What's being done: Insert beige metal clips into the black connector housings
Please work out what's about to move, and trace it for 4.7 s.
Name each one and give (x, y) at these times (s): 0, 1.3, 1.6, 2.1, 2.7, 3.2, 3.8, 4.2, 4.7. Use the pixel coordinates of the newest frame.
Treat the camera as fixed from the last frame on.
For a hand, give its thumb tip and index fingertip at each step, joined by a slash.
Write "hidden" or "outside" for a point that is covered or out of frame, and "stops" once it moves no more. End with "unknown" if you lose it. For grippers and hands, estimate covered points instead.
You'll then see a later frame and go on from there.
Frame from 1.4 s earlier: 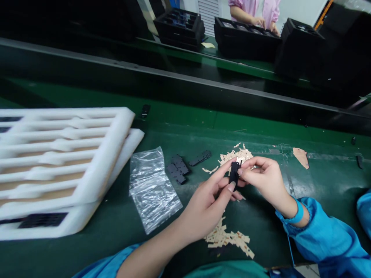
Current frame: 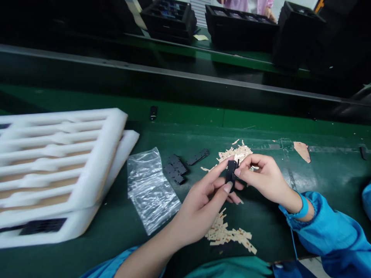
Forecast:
black connector housing: (231, 174) (229, 173) (231, 175) (231, 176) (232, 179) (234, 184) (235, 184) (238, 188) (232, 189)
left hand: (231, 185)/(233, 157) (231, 182)/(229, 154) (231, 184)/(232, 156) (231, 185)/(235, 158) (230, 184)/(242, 161) (231, 188)/(245, 175) (231, 188)/(248, 173) (232, 189)/(248, 184) (228, 185)/(237, 171)
right hand: (234, 172)/(241, 177) (232, 176)/(239, 175) (232, 172)/(240, 173) (232, 171)/(238, 174) (231, 183)/(243, 177) (242, 176)/(250, 173) (243, 173)/(251, 173) (241, 195)/(245, 177) (235, 202)/(230, 177)

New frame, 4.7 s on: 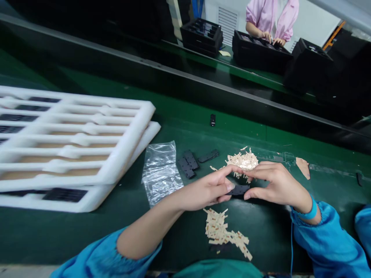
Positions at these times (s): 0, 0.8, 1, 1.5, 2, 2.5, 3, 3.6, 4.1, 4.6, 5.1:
small clip with beige backing: hidden hidden hidden (231, 210) (243, 180) (245, 174) (245, 176) (247, 181) (246, 179) (243, 175) (245, 185)
left hand: (237, 185)/(244, 175) (218, 215)/(214, 219) (219, 216)/(219, 211) (221, 220)/(222, 212) (242, 176)/(238, 185) (238, 175)/(246, 174) (235, 177)/(244, 177) (244, 182)/(245, 186) (242, 183)/(246, 187) (240, 176)/(238, 177) (244, 185)/(243, 188)
right hand: (242, 202)/(238, 179) (229, 215)/(230, 212) (235, 206)/(237, 207) (236, 209)/(238, 211) (243, 186)/(242, 189) (250, 177)/(247, 182) (250, 180)/(247, 186) (254, 182)/(254, 188) (251, 182)/(246, 189) (245, 175)/(245, 170) (246, 186)/(247, 188)

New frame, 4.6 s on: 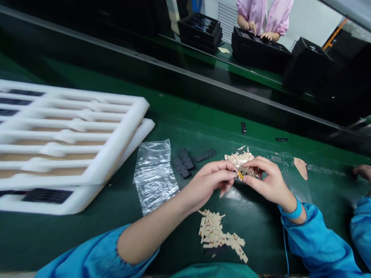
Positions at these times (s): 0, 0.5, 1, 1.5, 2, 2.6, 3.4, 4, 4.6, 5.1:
black connector housing: (205, 155) (205, 155) (205, 155) (205, 155) (205, 155) (210, 152) (238, 179) stops
small clip with beige backing: (241, 176) (243, 187) (244, 177) (244, 176) (243, 177) (247, 176) (246, 175) stops
left hand: (237, 177)/(235, 179) (241, 187)/(241, 189) (240, 180)/(242, 185) (243, 181)/(240, 188) (248, 175)/(237, 189) (211, 153)/(207, 155) (239, 183)/(240, 159) (236, 188)/(241, 161) stops
right hand: (243, 176)/(242, 171) (244, 188)/(245, 189) (243, 177)/(246, 177) (241, 181)/(244, 184) (241, 182)/(244, 185) (245, 176)/(247, 178) (244, 174)/(247, 176) (243, 177)/(246, 179) stops

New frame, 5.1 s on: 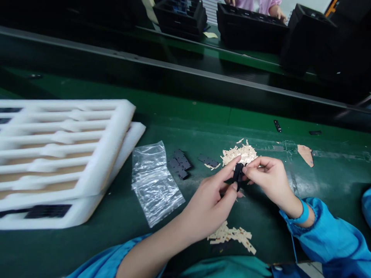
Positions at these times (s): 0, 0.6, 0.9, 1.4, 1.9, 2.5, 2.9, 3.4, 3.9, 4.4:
black connector housing: (238, 175) (238, 175) (238, 175) (237, 174) (236, 172) (238, 176) (238, 176) (240, 181) (237, 192) (236, 184)
left hand: (236, 184)/(242, 156) (235, 184)/(241, 157) (235, 185)/(241, 158) (234, 186)/(240, 158) (234, 179)/(239, 154) (237, 177)/(244, 157) (238, 173)/(246, 158) (239, 177)/(245, 160) (237, 188)/(246, 163) (233, 174)/(239, 151)
right hand: (242, 172)/(246, 174) (244, 174)/(246, 174) (243, 175)/(245, 175) (241, 177)/(245, 173) (239, 175)/(244, 171) (240, 172)/(246, 180) (236, 178)/(245, 181) (249, 169)/(254, 173) (245, 183)/(248, 176) (236, 184)/(234, 179)

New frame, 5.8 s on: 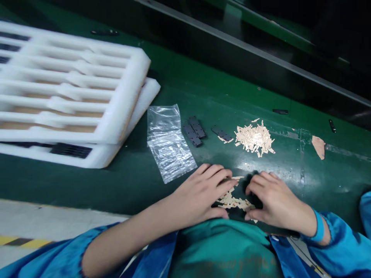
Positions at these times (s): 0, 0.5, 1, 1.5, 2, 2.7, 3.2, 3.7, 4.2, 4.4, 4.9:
small clip with beige backing: hidden (242, 174) (256, 143) (255, 147) (259, 148) (252, 150) (252, 150) (252, 154) (252, 153) (253, 147) (251, 153)
loose pile of beige clips: (235, 201) (242, 180) (238, 179) stops
left hand: (232, 211)/(236, 182) (234, 182)/(233, 180) (259, 158)/(259, 160) (253, 165)/(243, 173) (251, 184)/(246, 182) (252, 155)/(249, 161) (244, 150)/(252, 151) (238, 146)/(242, 149) (250, 155)/(251, 161) (246, 149)/(246, 157) (248, 153)/(249, 160)
right hand: (243, 209)/(247, 193) (247, 173)/(244, 173) (253, 145)/(253, 144) (253, 148)/(255, 149) (258, 146)/(257, 149) (254, 154)/(252, 156) (253, 152)/(251, 157) (257, 157)/(254, 162) (258, 158)/(256, 163) (258, 153)/(256, 154) (258, 155)/(251, 159)

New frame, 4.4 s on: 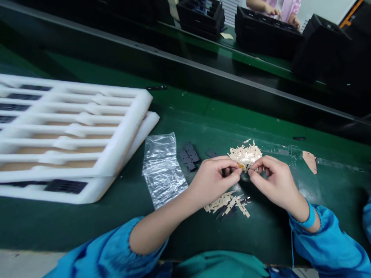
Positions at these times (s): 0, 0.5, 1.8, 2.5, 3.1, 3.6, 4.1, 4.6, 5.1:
black connector housing: (213, 154) (213, 154) (213, 154) (213, 154) (214, 157) (239, 159) (246, 169) stops
small clip with beige backing: (246, 168) (245, 174) (244, 172) (245, 181) (246, 176) (251, 169) (252, 168) stops
left hand: (239, 171)/(240, 178) (241, 175)/(243, 181) (240, 175)/(242, 181) (251, 183)/(237, 190) (214, 159)/(214, 154) (234, 166)/(243, 156) (241, 183)/(248, 159) stops
right hand: (252, 174)/(250, 175) (251, 176)/(245, 181) (244, 174)/(246, 173) (242, 186)/(245, 187) (245, 180)/(246, 184) (250, 169)/(252, 169) (251, 166)/(253, 168) (251, 166)/(252, 168) (248, 168)/(252, 169)

